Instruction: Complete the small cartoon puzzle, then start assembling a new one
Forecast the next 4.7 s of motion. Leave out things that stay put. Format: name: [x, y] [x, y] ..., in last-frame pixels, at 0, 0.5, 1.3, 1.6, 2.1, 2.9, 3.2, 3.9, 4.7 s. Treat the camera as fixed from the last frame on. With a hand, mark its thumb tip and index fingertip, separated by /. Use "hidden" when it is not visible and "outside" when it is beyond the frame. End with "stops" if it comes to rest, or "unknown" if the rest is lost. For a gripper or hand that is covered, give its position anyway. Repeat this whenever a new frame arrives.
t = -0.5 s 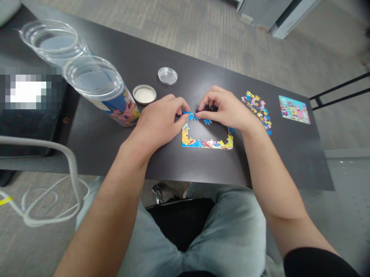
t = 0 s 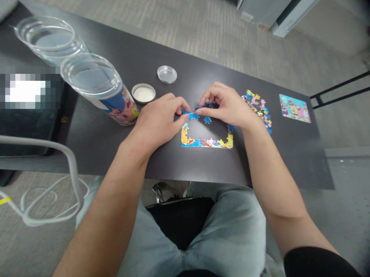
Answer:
small blue puzzle piece: hidden [201, 105] [201, 105] [204, 109] [199, 116] stops
right hand: [196, 113]/[201, 109] [200, 129]/[210, 119] [193, 108]/[205, 103] [197, 117]/[206, 109] [194, 125]/[204, 116] [204, 122]/[212, 114] [200, 126]/[209, 117] [197, 127]/[207, 116] [195, 126]/[208, 116]

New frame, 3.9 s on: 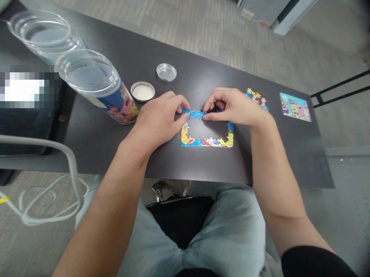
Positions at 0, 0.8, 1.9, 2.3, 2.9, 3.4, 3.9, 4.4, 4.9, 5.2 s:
blue puzzle piece with crossing lines: hidden hidden [212, 103] [212, 103] [211, 104] [212, 109] [210, 115] stops
right hand: [197, 126]/[207, 115] [195, 124]/[208, 114] [206, 102]/[216, 100] [208, 111]/[214, 103] [203, 111]/[214, 103] [206, 112]/[213, 103] [207, 119]/[211, 111] [207, 117]/[213, 111] [203, 117]/[213, 112] [211, 116]/[222, 108]

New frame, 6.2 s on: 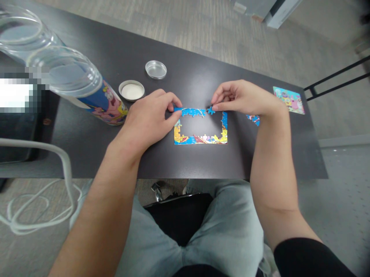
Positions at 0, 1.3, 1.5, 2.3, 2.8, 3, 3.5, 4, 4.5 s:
blue knobbed puzzle piece: [211, 111] [210, 115] [210, 115] [209, 114] [212, 116] stops
right hand: [206, 115]/[214, 105] [213, 110]/[214, 106] [212, 109]/[214, 105] [210, 122]/[210, 113] [214, 123]/[216, 113] [209, 125]/[214, 117] [208, 119]/[209, 112] [208, 119]/[210, 110] [207, 120]/[212, 108]

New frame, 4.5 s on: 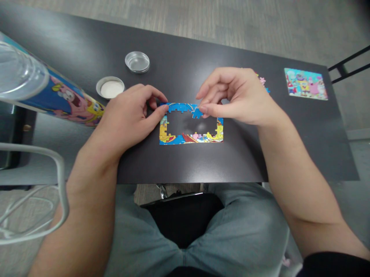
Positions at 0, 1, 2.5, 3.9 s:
left hand: [170, 109]/[164, 105] [166, 109]/[165, 105] [170, 107]/[165, 106] [190, 115]/[194, 116]
right hand: [193, 117]/[200, 101] [200, 111]/[203, 101] [209, 83]/[221, 84] [194, 118]/[200, 107]

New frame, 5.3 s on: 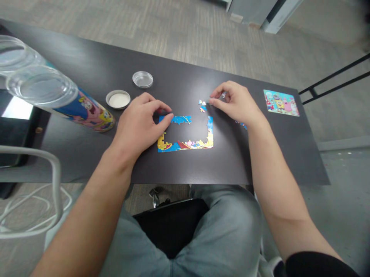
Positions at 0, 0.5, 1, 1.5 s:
blue and white puzzle piece: [202, 102] [202, 102] [200, 103] [197, 107]
right hand: [206, 104]/[211, 102] [201, 116]/[206, 111] [201, 107]/[204, 104] [199, 111]/[202, 109]

